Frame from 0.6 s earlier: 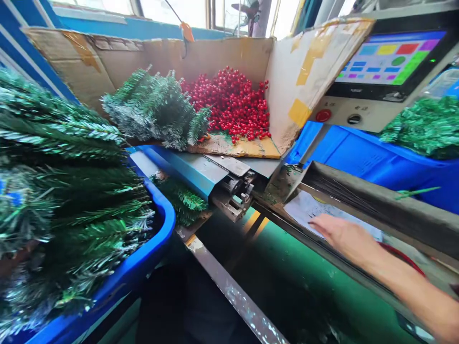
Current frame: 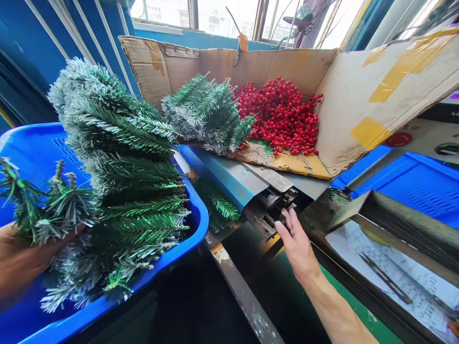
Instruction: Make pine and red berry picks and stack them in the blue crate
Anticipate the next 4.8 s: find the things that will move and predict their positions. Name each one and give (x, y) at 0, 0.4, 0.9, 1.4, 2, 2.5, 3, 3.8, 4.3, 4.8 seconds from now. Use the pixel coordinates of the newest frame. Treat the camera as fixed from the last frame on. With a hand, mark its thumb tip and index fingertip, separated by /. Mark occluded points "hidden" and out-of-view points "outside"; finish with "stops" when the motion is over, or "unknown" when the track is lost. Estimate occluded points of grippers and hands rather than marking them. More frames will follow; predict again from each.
bunch of frosted pine sprigs: hidden hidden hidden (170, 286) (251, 269) (261, 290) (269, 301) (278, 310) (267, 284) (258, 270)
right hand: (276, 220)/(290, 206) (202, 265)/(202, 228) (138, 244)/(108, 239) (154, 269)/(162, 233) (248, 256)/(242, 235) (255, 281)/(242, 260) (255, 279)/(240, 270) (267, 274)/(253, 263) (263, 262)/(255, 246) (253, 248)/(248, 238)

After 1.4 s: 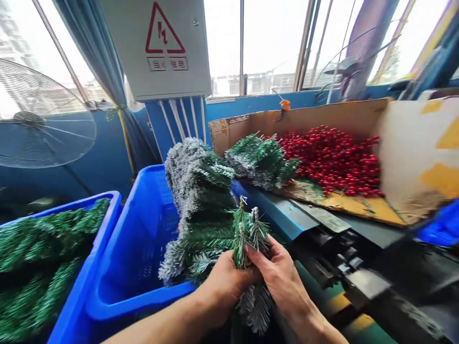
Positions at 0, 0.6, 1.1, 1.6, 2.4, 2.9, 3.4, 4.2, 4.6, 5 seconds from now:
bunch of frosted pine sprigs: (251, 263) (307, 290) (319, 316) (328, 329) outside (326, 315) (315, 298) (318, 279) (322, 288) (323, 293)
left hand: (274, 269)/(271, 260) (291, 276)/(292, 274) (294, 275)/(293, 276) (308, 281)/(303, 268) (315, 290)/(316, 295) (291, 265)/(294, 261) (302, 257)/(307, 259) (287, 231)/(292, 238) (287, 237)/(294, 245) (290, 238)/(298, 248)
right hand: (247, 246)/(242, 234) (303, 276)/(297, 261) (312, 306)/(297, 286) (312, 304)/(296, 295) (327, 308)/(309, 293) (320, 293)/(310, 275) (309, 276)/(303, 266) (318, 184)/(327, 186) (351, 199)/(343, 191) (351, 185)/(348, 179)

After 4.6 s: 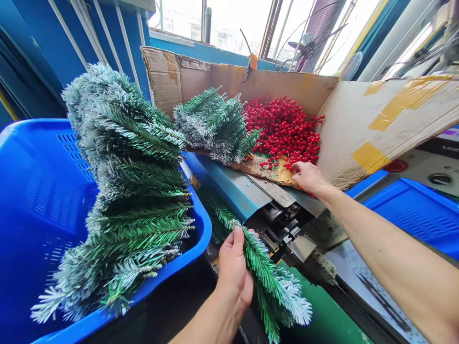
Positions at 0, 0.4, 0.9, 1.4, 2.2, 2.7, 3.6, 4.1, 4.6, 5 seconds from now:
bunch of frosted pine sprigs: (273, 279) (274, 285) (287, 291) (313, 304) (293, 273) (256, 284) (222, 289) (255, 283) (277, 319) (273, 296)
red berry sprig: (293, 167) (297, 166) hidden hidden hidden hidden hidden hidden (284, 308) hidden
left hand: (241, 224)/(247, 231) (244, 226)/(251, 234) (253, 233)/(262, 234) (290, 271)/(269, 247) outside/(307, 319) (195, 244)/(190, 258) (198, 233)/(209, 235) (236, 240)/(244, 245) (261, 261)/(265, 259) (252, 257)/(265, 255)
right hand: (296, 175)/(290, 168) (302, 163)/(299, 156) (268, 271)/(260, 255) (298, 293)/(284, 275) (286, 265)/(284, 254) (247, 281)/(243, 267) (214, 272)/(215, 270) (259, 282)/(248, 258) (265, 263)/(259, 259) (266, 292)/(259, 264)

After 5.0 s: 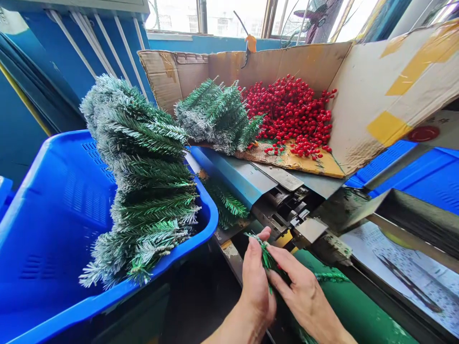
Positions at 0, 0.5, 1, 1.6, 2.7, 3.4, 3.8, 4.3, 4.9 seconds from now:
bunch of frosted pine sprigs: (276, 272) (327, 234) (335, 236) (317, 228) (360, 253) stops
red berry sprig: hidden hidden hidden (301, 209) (340, 230) stops
bunch of green pine sprigs: (228, 204) (228, 204) (228, 204) (228, 204) (221, 192) (258, 240) (275, 243) (284, 250) (279, 257)
left hand: (254, 237)/(267, 236) (280, 243)/(281, 242) (289, 270)/(291, 266) (272, 265)/(280, 255) (237, 230)/(230, 214) (253, 228)/(253, 222) (271, 240)/(269, 231) (264, 230)/(262, 228) (268, 241)/(267, 230)
right hand: (269, 268)/(261, 244) (318, 229)/(305, 216) (304, 216)/(293, 208) (305, 212)/(306, 196) (224, 208)/(224, 204) (254, 245)/(251, 231) (276, 234)/(273, 221) (280, 243)/(271, 230) (277, 269)/(276, 277)

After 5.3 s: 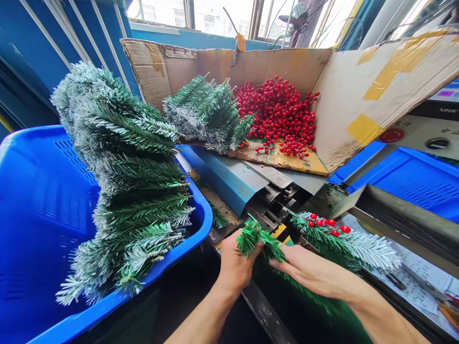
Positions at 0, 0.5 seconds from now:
bunch of green pine sprigs: (269, 250) (244, 222)
left hand: (264, 240)/(265, 240) (253, 207)/(241, 203)
right hand: (269, 261)/(264, 261) (298, 212)/(289, 206)

